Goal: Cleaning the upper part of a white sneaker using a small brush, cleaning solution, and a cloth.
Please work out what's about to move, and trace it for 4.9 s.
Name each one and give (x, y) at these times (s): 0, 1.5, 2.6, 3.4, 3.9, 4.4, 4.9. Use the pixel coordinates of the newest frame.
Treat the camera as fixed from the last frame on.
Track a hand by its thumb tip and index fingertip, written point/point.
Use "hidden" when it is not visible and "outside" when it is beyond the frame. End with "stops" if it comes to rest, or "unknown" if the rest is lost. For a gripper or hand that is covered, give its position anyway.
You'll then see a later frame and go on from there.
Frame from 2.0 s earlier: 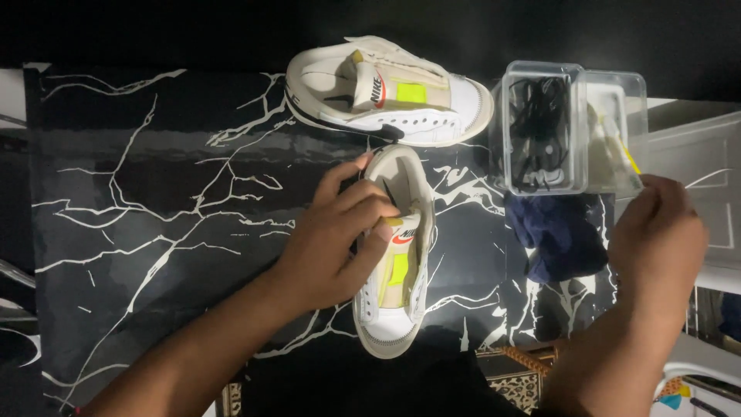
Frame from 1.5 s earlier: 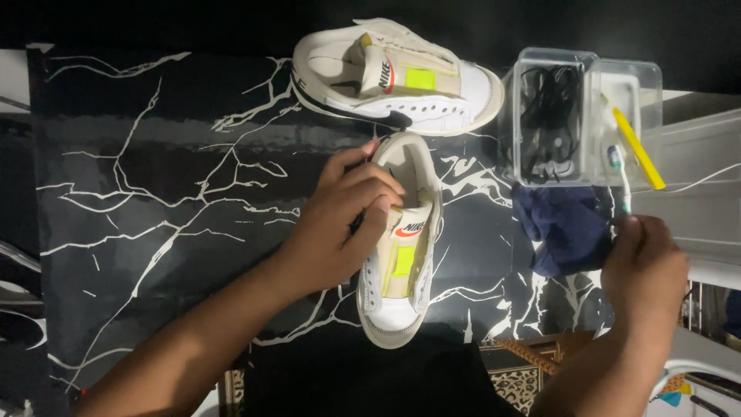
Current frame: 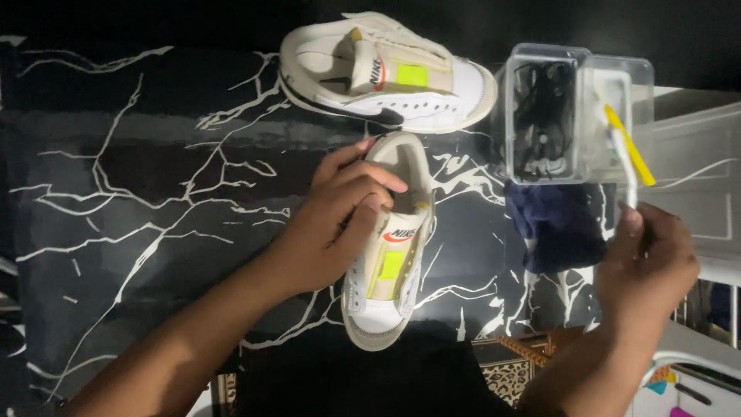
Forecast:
white Nike sneaker: (390, 241) (383, 246) (379, 251) (382, 251) (401, 270) (398, 248) (400, 238)
white and teal toothbrush: (630, 181) (612, 199) (538, 208) (528, 226) (514, 245) (475, 196) (478, 232)
left hand: (374, 199)/(383, 218) (395, 239)/(386, 232) (382, 232)/(388, 234) (410, 234)/(398, 184) (401, 215)/(402, 193) (391, 338)/(370, 175) (386, 304)/(387, 187)
right hand: (637, 215)/(631, 210) (614, 226)/(623, 223) (541, 233)/(553, 223) (543, 230)/(534, 233) (529, 251)/(502, 239) (490, 209)/(464, 200) (497, 248)/(483, 254)

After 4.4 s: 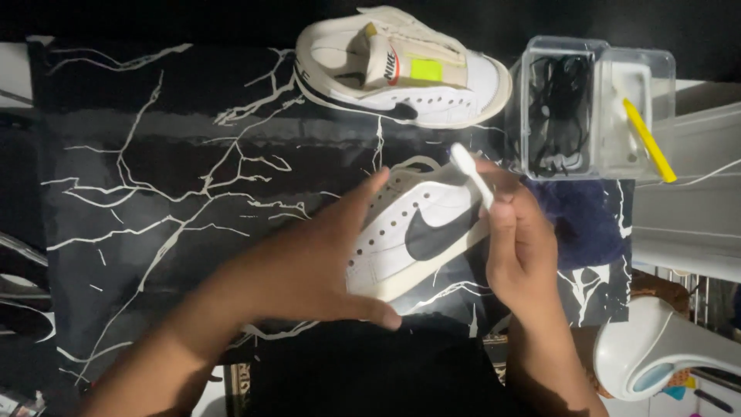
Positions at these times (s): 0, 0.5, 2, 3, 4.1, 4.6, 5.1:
white Nike sneaker: (408, 243) (410, 234) (410, 230) (418, 236) stops
white and teal toothbrush: (485, 191) (489, 229) (501, 232) (490, 227) (467, 244) (484, 235) (478, 228)
left hand: (400, 331)/(381, 171) (395, 298)/(397, 183) (405, 287)/(399, 190) (409, 297)/(402, 201) (408, 289)/(399, 191) (407, 285)/(400, 187) (409, 293)/(399, 196)
right hand: (500, 205)/(474, 196) (507, 244)/(493, 250) (507, 250)/(499, 274) (506, 251)/(506, 247) (480, 266)/(476, 268) (494, 252)/(484, 273) (489, 243)/(487, 243)

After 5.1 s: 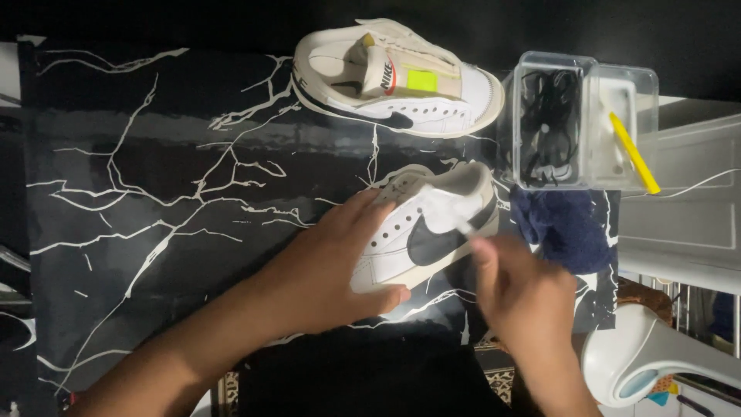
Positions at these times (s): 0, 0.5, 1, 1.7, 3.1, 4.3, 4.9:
white Nike sneaker: (412, 239) (408, 238) (410, 236) (406, 233) (409, 229) stops
white and teal toothbrush: (471, 235) (473, 240) (470, 244) (636, 193) (579, 186) (527, 212) (452, 273)
left hand: (404, 299)/(395, 203) (403, 296)/(400, 202) (401, 291)/(394, 195) (403, 289)/(387, 198) (410, 284)/(368, 186) (421, 280)/(371, 187) (424, 286)/(373, 190)
right hand: (483, 250)/(480, 250) (484, 256)/(476, 263) (478, 265)/(473, 287) (633, 197)/(635, 201) (577, 203)/(591, 204) (536, 242)/(524, 227) (457, 291)/(453, 280)

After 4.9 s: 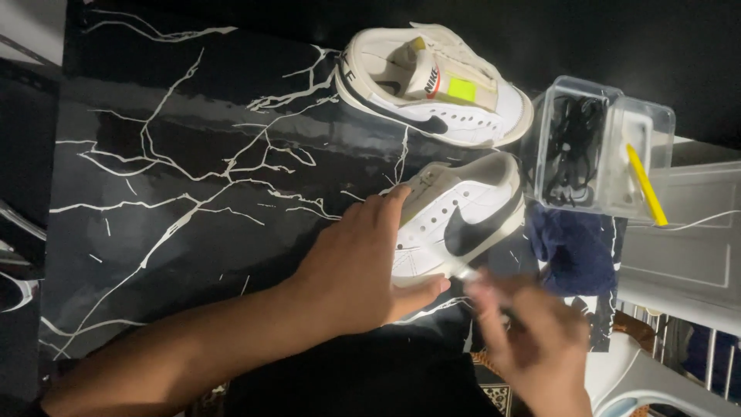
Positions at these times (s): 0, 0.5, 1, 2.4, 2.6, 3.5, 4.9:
white and teal toothbrush: (475, 279) (479, 254) (488, 239) (457, 278) (461, 269) (520, 221) (653, 197)
left hand: (446, 289)/(403, 190) (447, 288)/(402, 182) (447, 287)/(394, 172) (443, 290)/(401, 176) (446, 288)/(406, 177) stops
right hand: (478, 296)/(476, 286) (500, 281)/(500, 271) (503, 265)/(509, 256) (474, 301)/(471, 284) (480, 291)/(467, 283) (523, 250)/(529, 240) (647, 225)/(649, 221)

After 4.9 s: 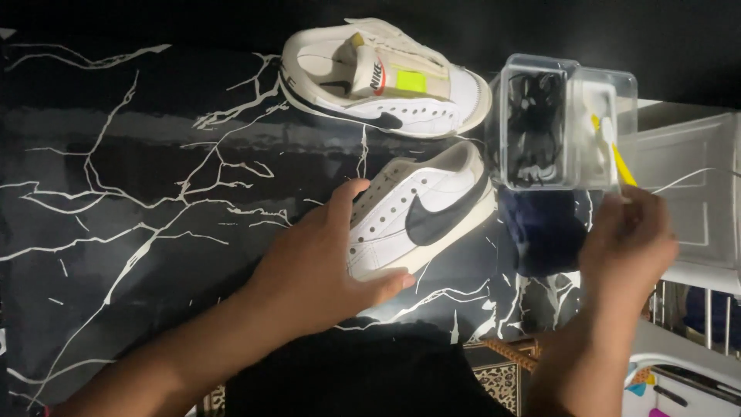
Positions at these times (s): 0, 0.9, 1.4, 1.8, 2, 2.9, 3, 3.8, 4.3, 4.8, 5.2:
white Nike sneaker: (405, 220) (390, 251) (386, 253) (368, 263) (387, 252) (397, 251) (397, 252) (436, 232) (393, 249) (389, 249) (383, 240)
white and teal toothbrush: (615, 171) (604, 182) stops
navy blue cloth: (546, 232) (548, 246) (442, 237) (399, 238) (445, 234) (506, 236) (538, 240) (383, 257) (507, 239) (451, 256) (423, 254)
left hand: (408, 284)/(364, 185) (379, 315)/(365, 195) (376, 315)/(366, 195) (378, 313)/(362, 188) (379, 310)/(360, 183) (386, 311)/(368, 190) (385, 314)/(369, 192) (369, 304)/(370, 194) (380, 311)/(364, 192) (383, 314)/(367, 196) (377, 311)/(363, 193)
right hand: (617, 198)/(619, 193) (549, 245)/(573, 229) (408, 282)/(413, 254) (399, 273)/(402, 243) (458, 263)/(468, 241) (504, 251)/(515, 235) (541, 253)/(555, 239) (356, 308)/(347, 287) (510, 251)/(517, 241) (425, 299)/(435, 279) (402, 303)/(411, 276)

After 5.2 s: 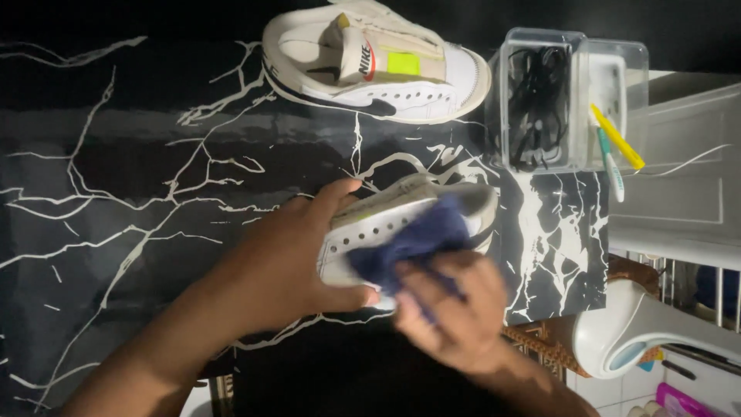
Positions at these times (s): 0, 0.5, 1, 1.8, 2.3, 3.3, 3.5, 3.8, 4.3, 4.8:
white Nike sneaker: (380, 232) (391, 233) (385, 232) (389, 236) (405, 235) (421, 281) (410, 287) (390, 240) (365, 234) (382, 230)
navy blue cloth: (417, 249) (522, 240) (437, 255) (513, 246) (491, 288) (480, 291) (472, 278) (512, 250) (406, 225) (436, 253)
left hand: (374, 305)/(358, 183) (378, 298)/(357, 178) (376, 303)/(361, 179) (369, 307)/(359, 189) (394, 313)/(383, 202) (416, 291)/(410, 176) (400, 293)/(393, 168) (356, 201)/(319, 150) (352, 193)/(320, 158) (341, 181)/(312, 158)
right hand: (400, 296)/(409, 269) (536, 238)/(536, 227) (409, 294)/(418, 275) (511, 237)/(521, 229) (496, 275)/(489, 244) (452, 269)/(448, 271) (431, 265)/(415, 242) (544, 242)/(537, 224) (394, 271)/(400, 218) (430, 317)/(423, 268)

